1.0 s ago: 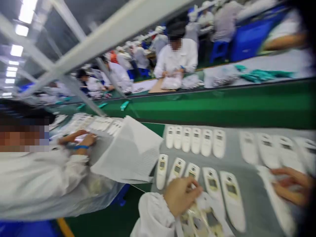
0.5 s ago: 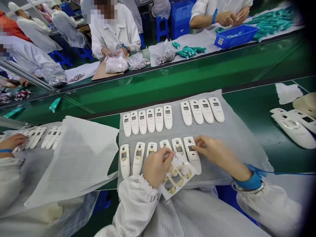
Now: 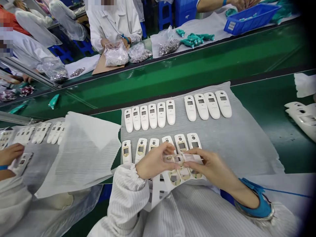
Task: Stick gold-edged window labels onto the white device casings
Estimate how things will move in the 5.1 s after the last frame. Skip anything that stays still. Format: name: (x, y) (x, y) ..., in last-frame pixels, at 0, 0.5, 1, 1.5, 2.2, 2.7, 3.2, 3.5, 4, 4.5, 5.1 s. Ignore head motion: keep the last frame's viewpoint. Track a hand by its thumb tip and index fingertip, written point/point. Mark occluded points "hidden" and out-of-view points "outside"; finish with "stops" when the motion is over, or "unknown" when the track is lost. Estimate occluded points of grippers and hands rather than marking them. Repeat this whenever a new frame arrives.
white label backing sheet: (177, 174) (185, 175) (188, 179) (193, 189) (202, 195) (201, 193) (202, 192) (202, 190) (201, 188) (202, 186) (200, 183)
gold-edged window label: hidden (192, 164) (193, 168) (201, 145) (196, 146) stops
left hand: (183, 167)/(177, 153) (189, 162)/(189, 159) (190, 158)/(192, 160) (194, 169)/(197, 172) (199, 172)/(201, 174) (199, 170)/(199, 172) (199, 169)/(198, 171) (199, 168)/(197, 171) (197, 167)/(195, 171) (197, 164)/(195, 167) (195, 159)/(194, 161)
right hand: (184, 162)/(182, 158) (191, 160)/(190, 160) (196, 161)/(192, 160) (201, 142)/(203, 146) (194, 141)/(197, 144) (194, 141)/(197, 144) (194, 140)/(196, 142) (197, 142)/(197, 144) (204, 151)/(194, 142) (204, 142)/(199, 140) (206, 146)/(199, 143)

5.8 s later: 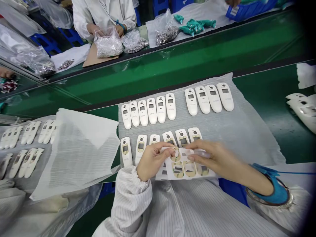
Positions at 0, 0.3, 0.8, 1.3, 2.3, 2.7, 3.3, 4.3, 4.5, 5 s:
white label backing sheet: (184, 165) (185, 166) (175, 156) (175, 139) (182, 135) (182, 135) (182, 135) (177, 140) (163, 143) (155, 145)
gold-edged window label: (175, 155) (177, 154) (176, 143) (167, 112) (170, 101) stops
left hand: (176, 149)/(177, 152) (179, 145)/(182, 149) (172, 132)/(176, 142) (166, 127)/(170, 132) (170, 125)/(171, 128) (171, 125)/(171, 127) (172, 125)/(171, 127) (159, 118)/(159, 127) (145, 117)/(143, 127) (158, 117)/(159, 121)
right hand: (188, 156)/(185, 153) (183, 148)/(182, 148) (178, 136)/(179, 140) (169, 98)/(173, 106) (170, 93)/(172, 98) (171, 95)/(172, 99) (172, 96)/(173, 98) (168, 116)/(164, 105) (167, 129)/(165, 120) (159, 116)/(163, 117)

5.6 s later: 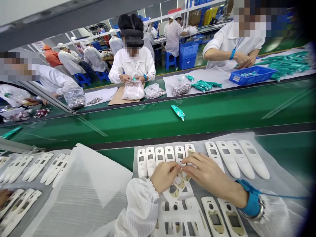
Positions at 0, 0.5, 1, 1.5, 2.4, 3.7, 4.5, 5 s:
white label backing sheet: (181, 207) (181, 200) (179, 197) (178, 199) (178, 201) (177, 202) (178, 205) (184, 210)
gold-edged window label: hidden (186, 172) (186, 170) (184, 172) (183, 170) (183, 172) (184, 170) (181, 156)
left hand: (180, 166)/(177, 177) (181, 165)/(182, 173) (182, 165)/(184, 172) (181, 165)/(183, 171) (180, 167)/(186, 169) (180, 168)/(183, 173) (176, 168)/(178, 175) (183, 176)/(184, 181)
right hand: (187, 168)/(185, 170) (182, 163)/(185, 169) (185, 165)/(182, 163) (184, 166)/(181, 164) (186, 164)/(185, 162) (185, 168)/(183, 169) (188, 176)/(188, 178) (183, 149)/(185, 154)

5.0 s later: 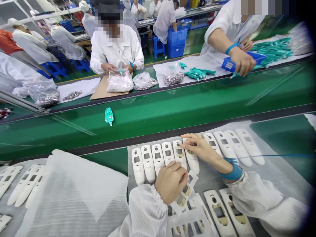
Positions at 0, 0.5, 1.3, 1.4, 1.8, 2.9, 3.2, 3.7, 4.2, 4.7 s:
white label backing sheet: (189, 211) (190, 211) (191, 211) (191, 210) (190, 210) (190, 211) (190, 212) (190, 212) (189, 217) (186, 235)
left hand: (184, 174)/(186, 179) (184, 173)/(185, 177) (184, 173)/(186, 178) (183, 173)/(185, 177) (183, 172)/(184, 176) (182, 170)/(183, 174) (182, 170)/(183, 173) (181, 171)/(183, 173) (185, 175)/(180, 165) (185, 179)/(185, 178)
right hand: (181, 145)/(184, 149) (181, 145)/(183, 150) (181, 145)/(183, 150) (181, 145)/(182, 149) (181, 145)/(182, 149) (187, 149)/(182, 146) (184, 151)/(178, 149) (183, 152)/(176, 149) (185, 164)/(187, 168) (188, 177)/(185, 176)

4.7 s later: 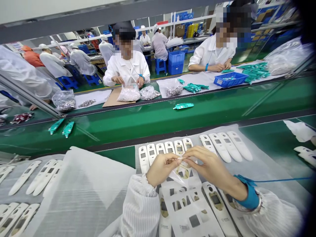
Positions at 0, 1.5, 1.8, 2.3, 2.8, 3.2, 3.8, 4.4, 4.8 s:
gold-edged window label: (184, 165) (182, 160) (183, 165) (170, 150) stops
left hand: (184, 160)/(184, 163) (178, 156)/(179, 162) (169, 159)/(169, 166) (177, 167)/(179, 172) stops
right hand: (186, 159)/(184, 159) (184, 157)/(183, 157) (185, 168)/(184, 170) (172, 142)/(173, 146) (172, 145)/(173, 148) (173, 145)/(174, 149) (173, 145)/(173, 148) (173, 146)/(171, 149) (176, 147)/(172, 147)

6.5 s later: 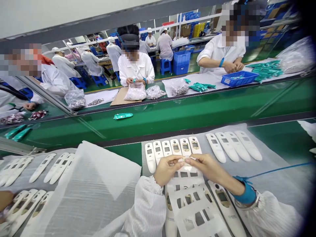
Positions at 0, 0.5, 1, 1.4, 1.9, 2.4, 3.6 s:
white label backing sheet: (193, 201) (190, 201) (190, 202) (186, 199) (183, 193) stops
gold-edged window label: hidden (184, 164) (184, 165) (175, 147) (167, 149) stops
left hand: (184, 161)/(185, 158) (181, 161)/(183, 167) (176, 161)/(180, 168) (174, 166)/(178, 169) (170, 166)/(174, 169) stops
right hand: (187, 159)/(197, 168) (185, 164)/(185, 163) (187, 167)/(187, 173) (173, 140)/(175, 145) (169, 144)/(170, 148) stops

